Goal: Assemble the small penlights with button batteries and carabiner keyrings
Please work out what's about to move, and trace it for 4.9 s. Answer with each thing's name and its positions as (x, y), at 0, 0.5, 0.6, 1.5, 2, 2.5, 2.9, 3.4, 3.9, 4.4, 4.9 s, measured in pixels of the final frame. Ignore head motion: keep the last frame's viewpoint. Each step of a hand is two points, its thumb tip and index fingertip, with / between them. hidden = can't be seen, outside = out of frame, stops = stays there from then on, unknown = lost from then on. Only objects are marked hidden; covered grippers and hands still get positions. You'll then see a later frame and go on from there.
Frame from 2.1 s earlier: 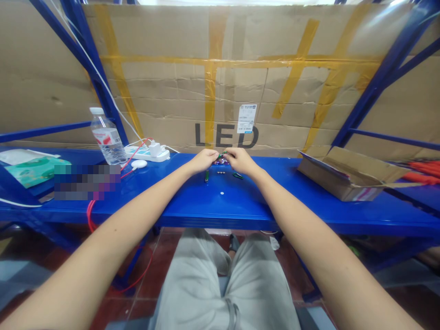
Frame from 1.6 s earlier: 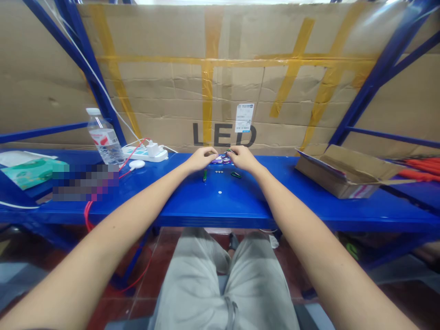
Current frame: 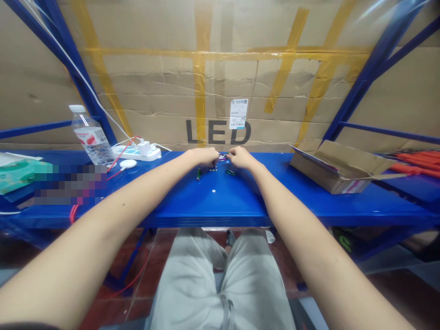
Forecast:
green penlight body: hidden (210, 158) (207, 156) (209, 162) (209, 162) (201, 166) (196, 168) (188, 172) (192, 175) (190, 175) (195, 174)
right hand: (228, 156)/(230, 161) (227, 154)/(228, 159) (223, 154)/(223, 158) (220, 158)/(219, 162) (219, 158)/(219, 162) (221, 155)/(220, 160) (222, 156)/(223, 161) stops

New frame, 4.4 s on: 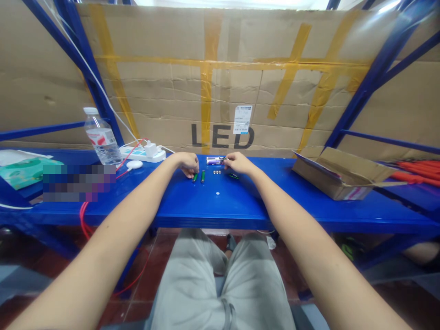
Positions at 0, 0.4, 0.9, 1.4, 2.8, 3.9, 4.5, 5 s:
left hand: (198, 176)/(199, 173) (201, 174)/(202, 172) (201, 175)/(203, 173) (199, 174)/(201, 172) (202, 172)/(201, 171) (207, 162)/(209, 163) (215, 155)/(214, 154) (217, 152)/(216, 152)
right hand: (225, 162)/(226, 167) (224, 162)/(225, 167) (221, 162)/(222, 167) (212, 165)/(212, 169) (213, 164)/(212, 168) (215, 161)/(214, 165) (216, 152)/(220, 151) (217, 149)/(223, 151)

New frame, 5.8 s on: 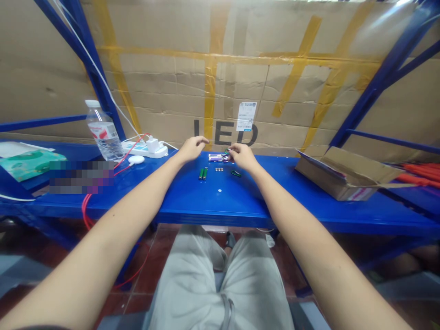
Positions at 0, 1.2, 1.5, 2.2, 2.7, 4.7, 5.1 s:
green carabiner keyring: (228, 150) (238, 169) (238, 169) (237, 169) (243, 171) (240, 169) (239, 171)
left hand: (204, 144)/(208, 146) (201, 166)/(203, 168) (201, 166)/(204, 168) (201, 165)/(203, 167) (196, 162)/(197, 163) (214, 159)/(212, 163) (211, 164)/(209, 164)
right hand: (229, 151)/(226, 153) (241, 167)/(239, 167) (241, 167)/(240, 167) (242, 167)/(240, 167) (242, 171)/(242, 170) (239, 166)/(240, 169) (239, 162)/(239, 164)

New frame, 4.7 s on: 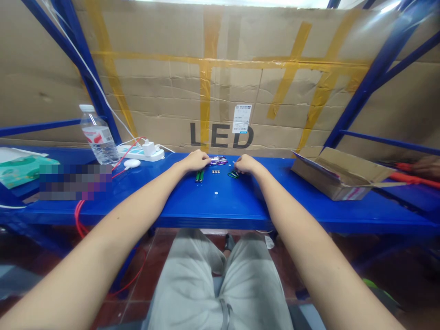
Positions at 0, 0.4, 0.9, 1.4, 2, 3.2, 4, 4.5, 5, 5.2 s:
purple penlight body: hidden (208, 162) (219, 153) (222, 157) (220, 158) (217, 160) (224, 160) hidden hidden hidden
left hand: (210, 161)/(209, 165) (208, 166)/(206, 166) (215, 155)/(216, 153) (222, 158)/(221, 159) (219, 156)/(217, 163) (220, 156)/(219, 163) (214, 168)/(217, 171) (213, 168)/(216, 170) stops
right hand: (236, 168)/(237, 171) (235, 164)/(235, 166) (221, 155)/(220, 153) (221, 160)/(226, 163) (222, 159)/(224, 164) (223, 158)/(221, 164) (232, 158)/(236, 164) stops

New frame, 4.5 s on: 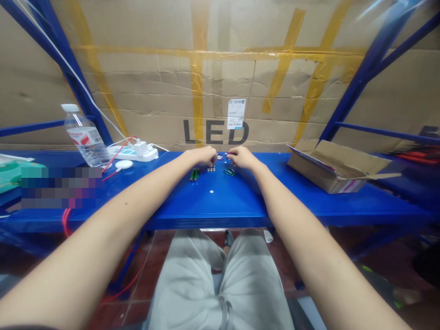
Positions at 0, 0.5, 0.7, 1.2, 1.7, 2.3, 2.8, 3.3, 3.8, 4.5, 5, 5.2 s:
purple penlight body: hidden hidden hidden (205, 159) (207, 160) (207, 163) (207, 164) (206, 156) (199, 164) (188, 175) stops
left hand: (209, 165)/(212, 168) (206, 166)/(210, 169) (205, 166)/(209, 168) (200, 163)/(210, 164) (202, 164)/(213, 164) (200, 166)/(212, 167) (201, 167)/(213, 168) (206, 161)/(212, 158) (184, 163)/(186, 160) (187, 174)/(190, 173) stops
right hand: (227, 157)/(230, 161) (225, 157)/(229, 162) (226, 157)/(230, 162) (219, 156)/(218, 161) (218, 159)/(216, 163) (217, 159)/(216, 164) (217, 159)/(216, 164) (217, 156)/(217, 161) (219, 155)/(221, 162) stops

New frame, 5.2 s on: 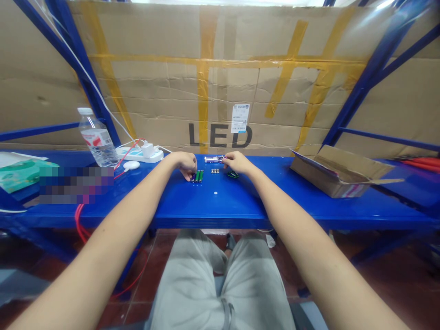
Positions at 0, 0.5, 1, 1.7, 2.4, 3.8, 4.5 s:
left hand: (195, 175)/(197, 174) (193, 175)/(195, 174) (193, 175)/(195, 175) (191, 174)/(193, 174) (196, 177)/(197, 175) (195, 177)/(196, 175) (219, 159)/(220, 158)

